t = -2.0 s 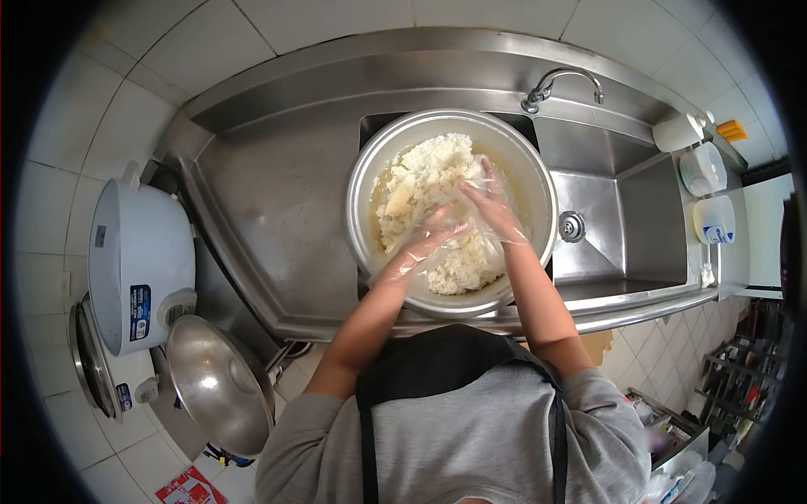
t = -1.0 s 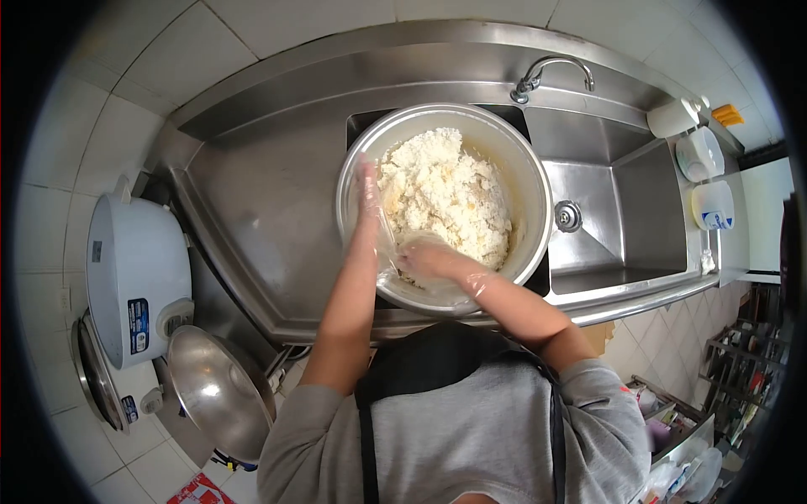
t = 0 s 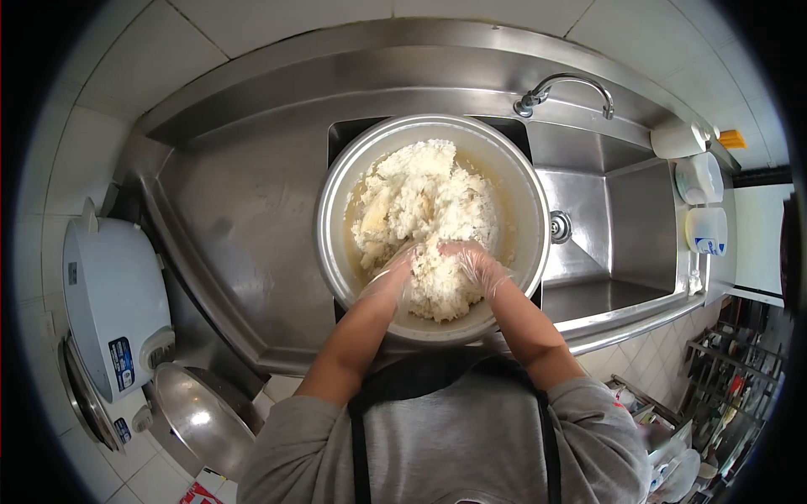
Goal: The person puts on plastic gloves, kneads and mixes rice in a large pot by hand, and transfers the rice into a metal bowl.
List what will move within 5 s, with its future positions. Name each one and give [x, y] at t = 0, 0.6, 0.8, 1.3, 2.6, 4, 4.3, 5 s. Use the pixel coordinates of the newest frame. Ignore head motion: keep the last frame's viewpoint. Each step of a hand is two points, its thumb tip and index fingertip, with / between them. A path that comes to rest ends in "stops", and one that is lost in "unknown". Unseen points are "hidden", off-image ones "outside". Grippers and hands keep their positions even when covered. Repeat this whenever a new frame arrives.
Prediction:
left hand: [427, 229]/[432, 232] [420, 204]/[401, 191] [416, 205]/[383, 192] [413, 232]/[413, 229] [431, 212]/[436, 204] [405, 224]/[396, 217] [418, 224]/[422, 222] [417, 217]/[437, 218]
right hand: [440, 247]/[437, 240] [423, 254]/[423, 241] [441, 283]/[449, 256] [431, 273]/[443, 239] [462, 230]/[450, 218] [452, 223]/[468, 209] [412, 256]/[423, 229] [420, 244]/[423, 219]

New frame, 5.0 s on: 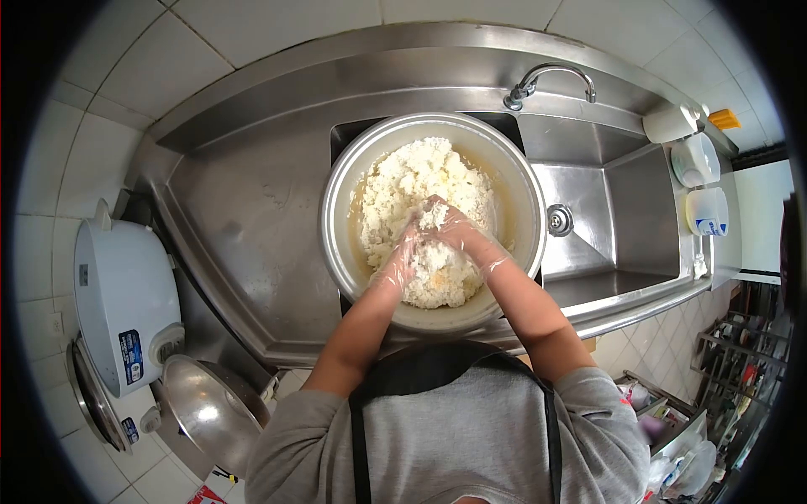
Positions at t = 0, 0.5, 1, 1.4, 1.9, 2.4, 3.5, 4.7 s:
left hand: [416, 208]/[436, 210] [416, 219]/[412, 205] [448, 282]/[410, 240] [428, 232]/[418, 229] [416, 214]/[422, 215] [404, 223]/[422, 220] [415, 241]/[418, 249] [408, 243]/[413, 236]
right hand: [419, 232]/[421, 209] [427, 222]/[435, 232] [457, 290]/[458, 262] [410, 265]/[423, 227] [416, 230]/[421, 205] [401, 247]/[423, 256] [445, 258]/[435, 269] [426, 228]/[429, 223]

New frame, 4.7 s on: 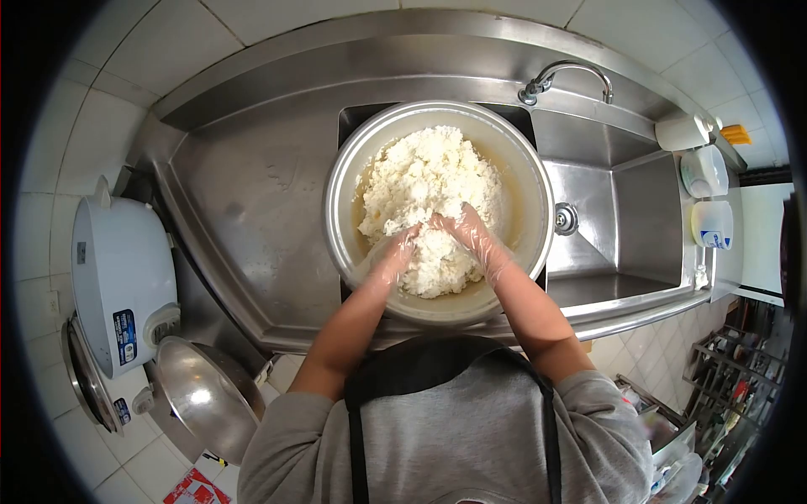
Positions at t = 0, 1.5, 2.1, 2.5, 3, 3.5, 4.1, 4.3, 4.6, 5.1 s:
left hand: [413, 231]/[418, 225] [391, 196]/[380, 184] [399, 178]/[399, 191] [410, 187]/[418, 200] [411, 204]/[431, 206] [427, 201]/[438, 202] [391, 163]/[388, 169] [409, 161]/[394, 169] [426, 168]/[419, 173] [406, 177]/[408, 184]
right hand: [433, 217]/[437, 212] [464, 190]/[483, 146] [421, 205]/[425, 206] [420, 206]/[421, 199] [411, 220]/[414, 220] [423, 210]/[417, 192] [435, 142]/[440, 150] [432, 166]/[432, 163] [416, 186]/[428, 172] [411, 197]/[416, 178]

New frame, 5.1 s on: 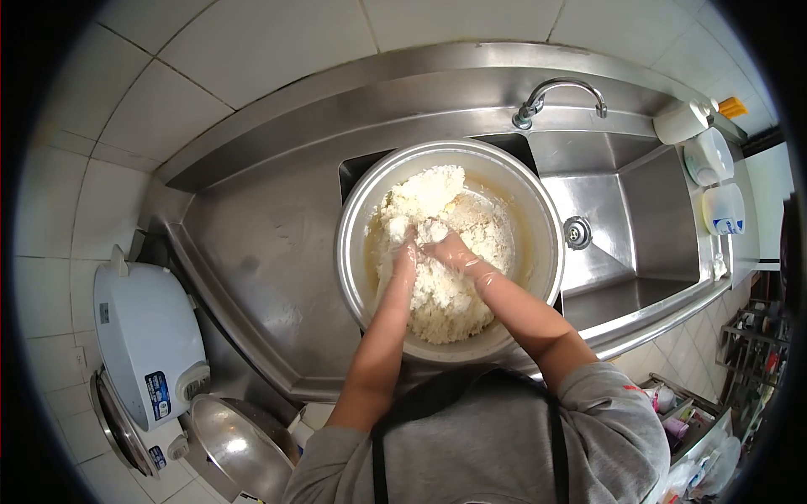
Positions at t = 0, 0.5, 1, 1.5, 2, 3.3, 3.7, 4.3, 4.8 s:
left hand: [412, 223]/[415, 228] [411, 241]/[421, 237] [435, 281]/[419, 266] [476, 304]/[456, 288] [446, 276]/[442, 269] [440, 302]/[409, 283] [434, 274]/[433, 276] [433, 270]/[441, 265] [438, 280]/[433, 253]
right hand: [418, 246]/[422, 225] [434, 230]/[432, 224] [465, 217]/[473, 214] [476, 260]/[481, 266] [450, 279]/[440, 276] [459, 327]/[461, 316] [440, 289]/[434, 286] [443, 274]/[443, 269] [437, 229]/[436, 197]

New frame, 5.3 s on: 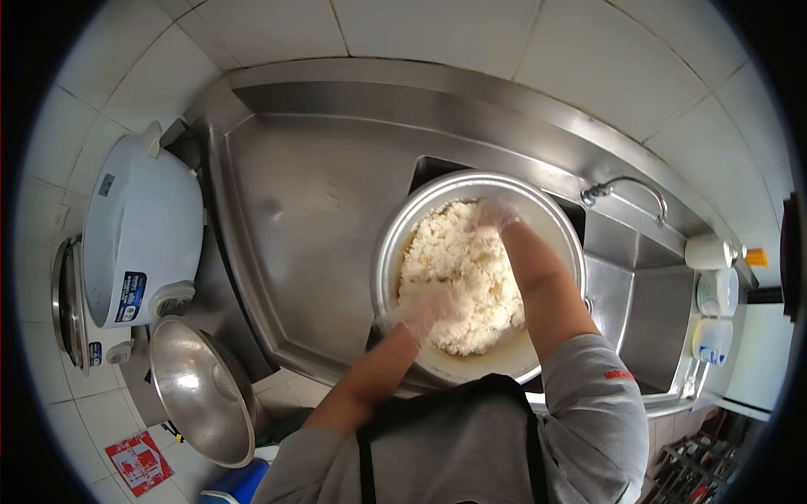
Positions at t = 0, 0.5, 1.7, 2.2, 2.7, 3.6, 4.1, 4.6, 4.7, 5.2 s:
cooked white rice: [462, 275] [466, 284] [471, 287] [474, 286] [476, 295] [473, 298] [471, 292] stops
left hand: [463, 313]/[454, 278] [469, 277]/[443, 241] [449, 288]/[454, 270] [453, 249]/[466, 256] [466, 267]/[478, 265] [456, 270]/[455, 269] [466, 289]/[461, 293] [465, 263]/[476, 272] [459, 257]/[472, 263] [464, 276]/[469, 277]
right hand: [468, 227]/[479, 210] [478, 271]/[481, 240] [467, 294]/[477, 279] [480, 295]/[484, 273] [472, 300]/[471, 282] [480, 303]/[490, 273] [484, 304]/[490, 296] [454, 296]/[455, 274] [451, 287]/[452, 265] [464, 259]/[475, 272]

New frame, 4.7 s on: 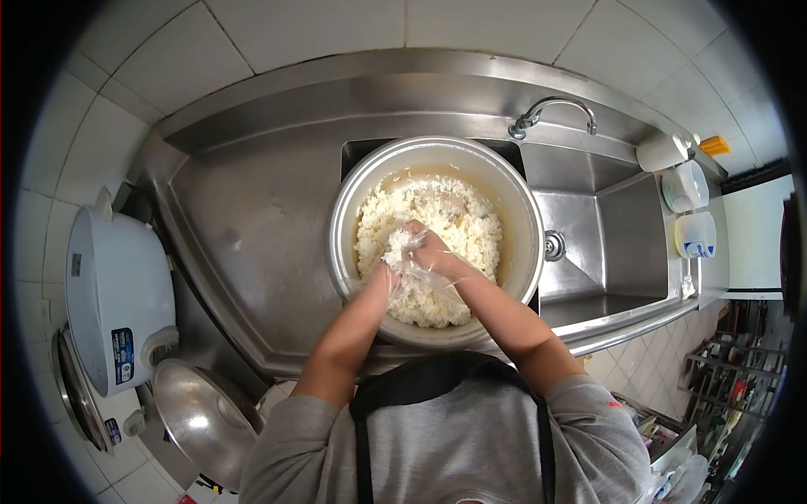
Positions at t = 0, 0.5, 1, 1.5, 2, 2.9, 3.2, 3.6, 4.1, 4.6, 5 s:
left hand: [406, 223]/[420, 226] [417, 241]/[423, 241] [414, 250]/[417, 242] [429, 247]/[424, 253] [418, 251]/[422, 253] [417, 253]/[415, 225] [381, 229]/[377, 213] [386, 203]/[382, 205] [402, 213]/[412, 216] [420, 261]/[420, 243] [403, 282]/[399, 273]
right hand: [404, 253]/[400, 233] [407, 222]/[425, 233] [457, 239]/[454, 238] [426, 273]/[430, 269] [427, 267]/[432, 252] [455, 213]/[452, 216] [471, 218]/[475, 217] [436, 219]/[451, 210] [417, 232]/[429, 211] [400, 221]/[425, 214] [382, 207]/[387, 195]

